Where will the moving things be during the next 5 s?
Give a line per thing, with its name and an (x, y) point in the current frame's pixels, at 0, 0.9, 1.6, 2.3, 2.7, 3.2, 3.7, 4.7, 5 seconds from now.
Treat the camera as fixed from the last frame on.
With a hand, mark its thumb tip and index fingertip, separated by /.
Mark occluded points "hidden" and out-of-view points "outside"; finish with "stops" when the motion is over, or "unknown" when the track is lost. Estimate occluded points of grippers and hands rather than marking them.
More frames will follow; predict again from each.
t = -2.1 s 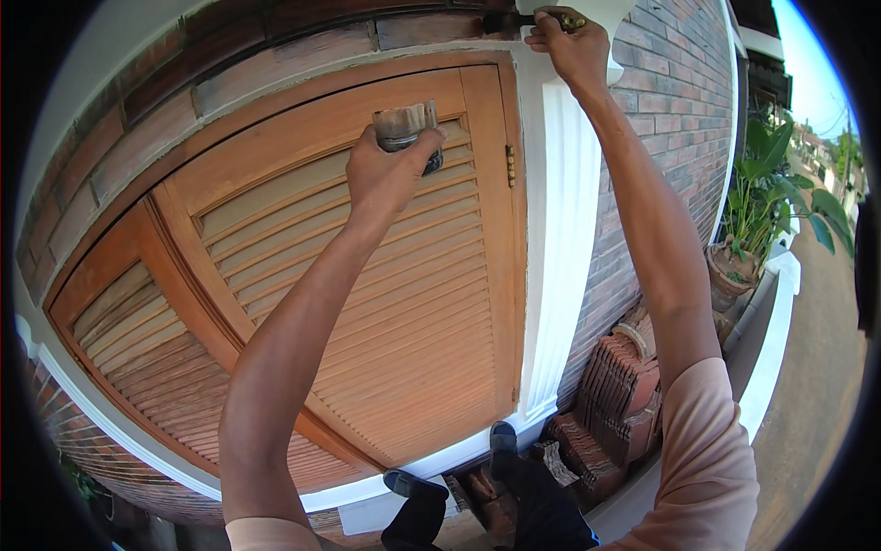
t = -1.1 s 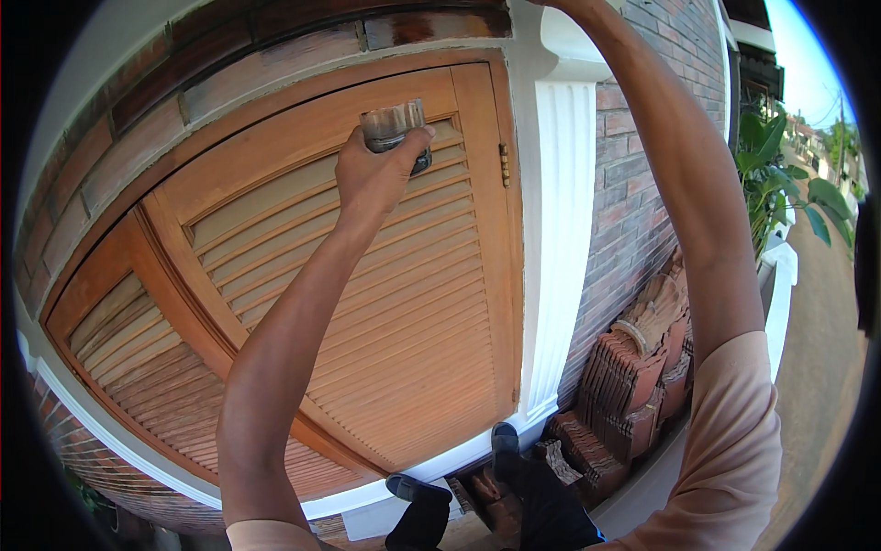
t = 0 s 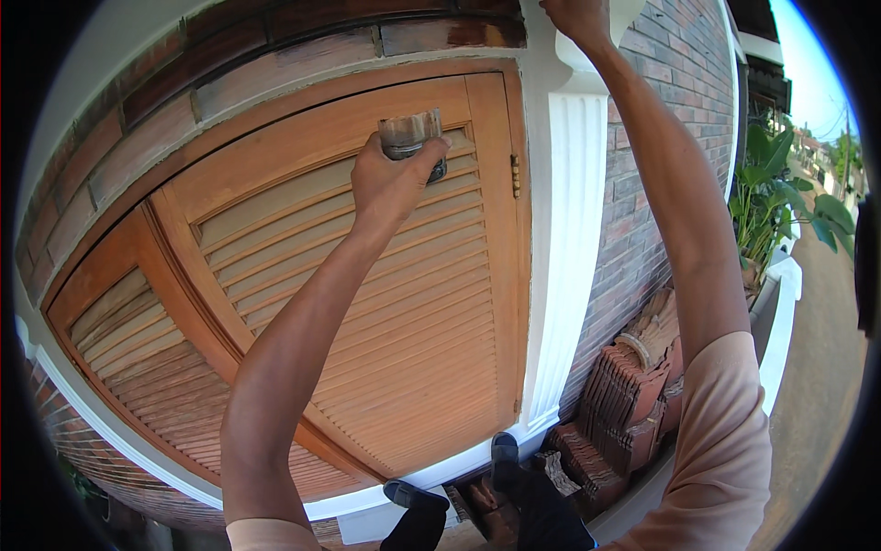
clear plastic cup: (412, 139) (403, 145) (407, 151) (411, 155) (416, 154) (406, 162) (385, 170) (378, 199) (370, 198)
black-handled paintbrush: hidden hidden hidden hidden (510, 23) (494, 24) (436, 23) (524, 39) (514, 34)
left hand: (444, 142)/(412, 145) (437, 148)/(404, 153) (441, 155)/(408, 156) (444, 159)/(412, 157) (447, 158)/(416, 158) (439, 165)/(408, 167) (417, 173)/(386, 176) (412, 204)/(380, 201) (402, 203)/(371, 202)
right hand: outside (519, 2)/(518, 2) outside (527, 1)/(527, 1) (521, 7)/(518, 5) (499, 24)/(498, 20) (445, 7)/(443, 8) (528, 26)/(523, 26) (521, 21)/(517, 20)

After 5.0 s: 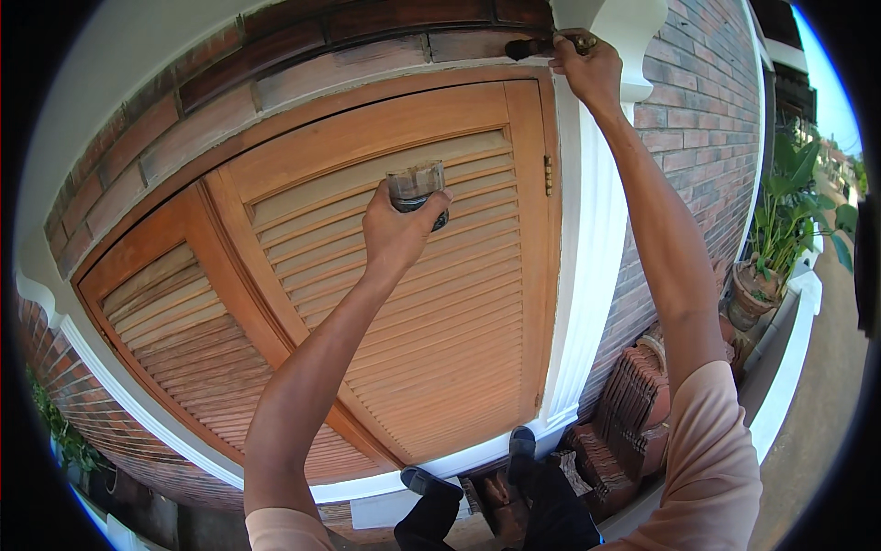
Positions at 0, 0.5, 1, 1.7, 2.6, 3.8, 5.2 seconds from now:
clear plastic cup: (417, 189) (400, 192) (401, 309) (484, 544) (493, 543) (490, 527) (318, 145)
black-handled paintbrush: (548, 45) (431, 16) (537, 199) (553, 534) (529, 550) (546, 543) (368, 58)
left hand: (447, 194)/(417, 192) (429, 198)/(400, 197) (433, 323)/(397, 297) (508, 543)/(463, 521) (517, 546)/(474, 524) (522, 532)/(477, 506) (349, 141)/(336, 161)
right hand: (554, 34)/(550, 32) (437, 13)/(435, 8) (603, 203)/(578, 187) (576, 530)/(571, 516) outside/(534, 550) (564, 546)/(550, 536) (383, 43)/(381, 49)

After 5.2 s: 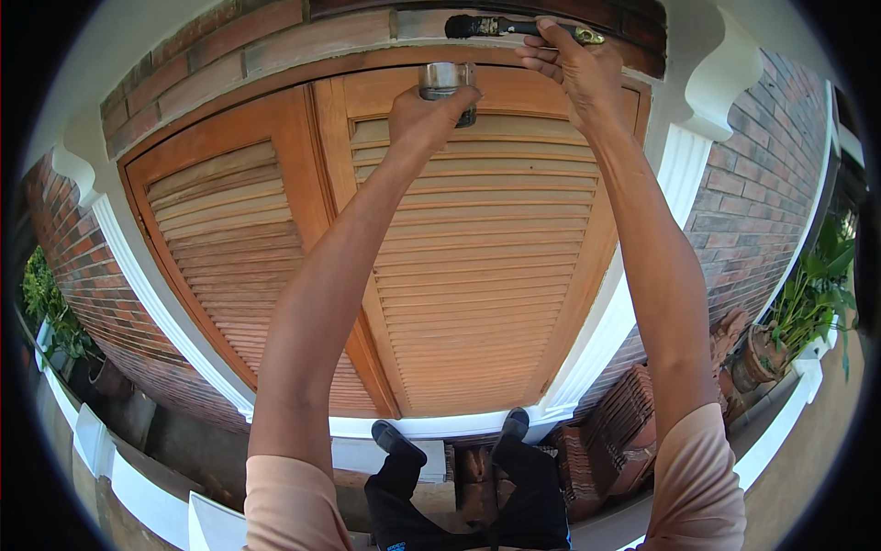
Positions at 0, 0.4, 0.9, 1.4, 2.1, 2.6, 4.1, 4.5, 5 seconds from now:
clear plastic cup: (447, 85) (429, 77) (418, 84) (408, 91) (407, 103) (404, 107) (391, 111) stops
black-handled paintbrush: (520, 28) (448, 5) (453, 14) (493, 17) (495, 18) hidden (447, 28) (464, 29) (485, 30)
left hand: (481, 91)/(457, 105) (457, 87)/(436, 101) (445, 93)/(426, 107) (437, 100)/(417, 112) (434, 106)/(411, 118) (432, 112)/(409, 124) (419, 116)/(395, 127) (423, 115)/(398, 129) (425, 114)/(402, 126)
right hand: (540, 21)/(531, 24) outside outside outside outside/(525, 1) outside (475, 20)/(474, 22) (522, 13)/(518, 15) (557, 19)/(554, 18)

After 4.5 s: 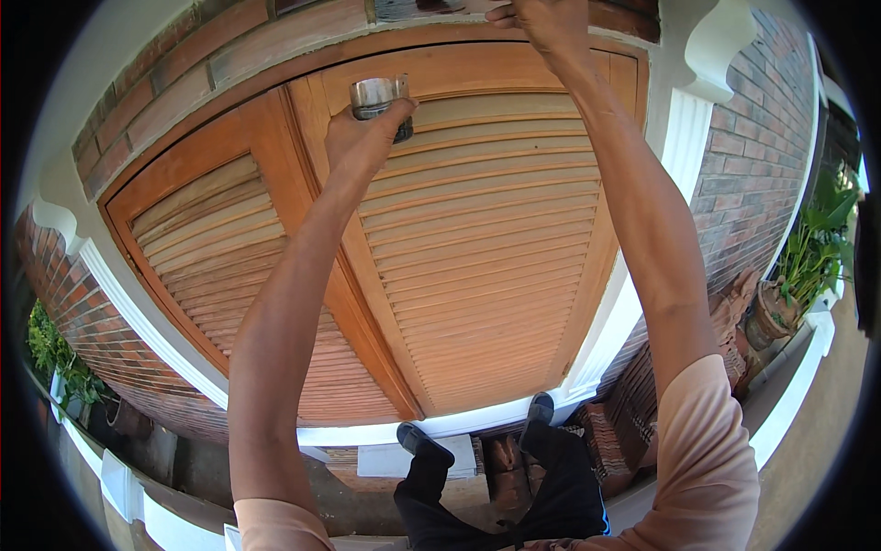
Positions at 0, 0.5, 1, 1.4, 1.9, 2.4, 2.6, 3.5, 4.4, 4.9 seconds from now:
clear plastic cup: (381, 101) (383, 97) (406, 94) (412, 92) (427, 89) (429, 108) (425, 109) (427, 104) (437, 96) (449, 93)
black-handled paintbrush: (449, 5) (471, 4) (493, 5) (540, 9) (579, 12) hidden hidden (607, 9) (609, 18) (607, 25)
left hand: (415, 102)/(388, 121) (417, 101)/(392, 117) (441, 99)/(412, 113) (449, 98)/(421, 112) (465, 95)/(433, 107) (462, 113)/(434, 121) (459, 114)/(432, 124) (463, 107)/(438, 123) (475, 100)/(448, 114) (485, 99)/(456, 112)
right hand: outside outside outside (577, 6)/(571, 12) (598, 1)/(594, 4) outside outside (608, 16)/(609, 10) (614, 15)/(614, 11) (627, 23)/(625, 25)

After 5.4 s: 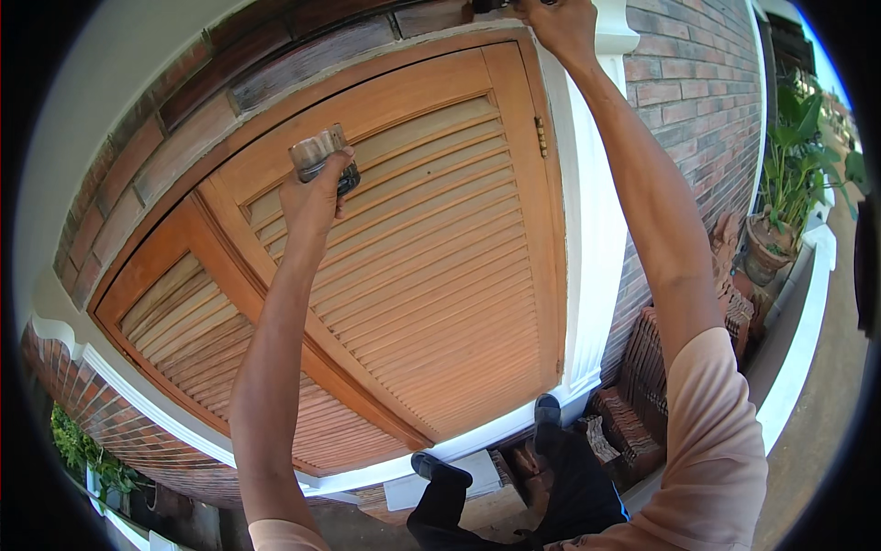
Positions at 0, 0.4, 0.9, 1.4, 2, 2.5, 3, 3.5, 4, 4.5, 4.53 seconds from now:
clear plastic cup: (321, 154) (305, 164) (272, 201) (241, 224) (232, 228) (236, 220) (243, 210) (262, 199) (295, 175) stops
black-handled paintbrush: (509, 3) (401, 15) (253, 71) (284, 67) (315, 56) (421, 6) (363, 29) (434, 4) outside outside outside
left hand: (350, 150)/(338, 169) (333, 158)/(323, 176) (292, 200)/(287, 208) (257, 221)/(258, 226) (251, 220)/(249, 235) (258, 213)/(257, 225) (265, 203)/(265, 217) (285, 189)/(281, 205) (318, 168)/(309, 184) stops
right hand: outside outside (255, 40)/(257, 46) (281, 62)/(285, 63) (312, 47)/(315, 47) outside outside outside outside outside outside

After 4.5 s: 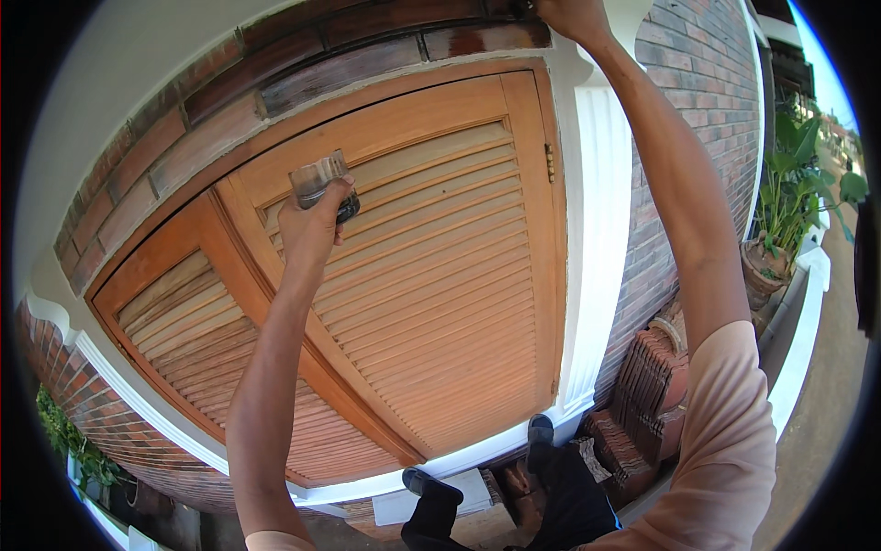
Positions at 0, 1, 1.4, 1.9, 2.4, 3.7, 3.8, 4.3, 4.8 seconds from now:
clear plastic cup: (322, 180) (323, 183) (325, 184) (315, 203) (285, 225) (250, 253) (249, 253) (303, 371) (471, 505)
black-handled paintbrush: (530, 6) hidden hidden hidden hidden hidden hidden (382, 286) (557, 487)
left hand: (349, 177)/(335, 190) (349, 179)/(335, 191) (351, 179)/(340, 194) (336, 195)/(329, 208) (307, 218)/(299, 229) (263, 245)/(263, 253) (262, 246)/(262, 255) (329, 381)/(309, 360) (506, 505)/(468, 486)
right hand: outside outside outside outside outside outside outside (430, 273)/(409, 257) (588, 474)/(573, 469)

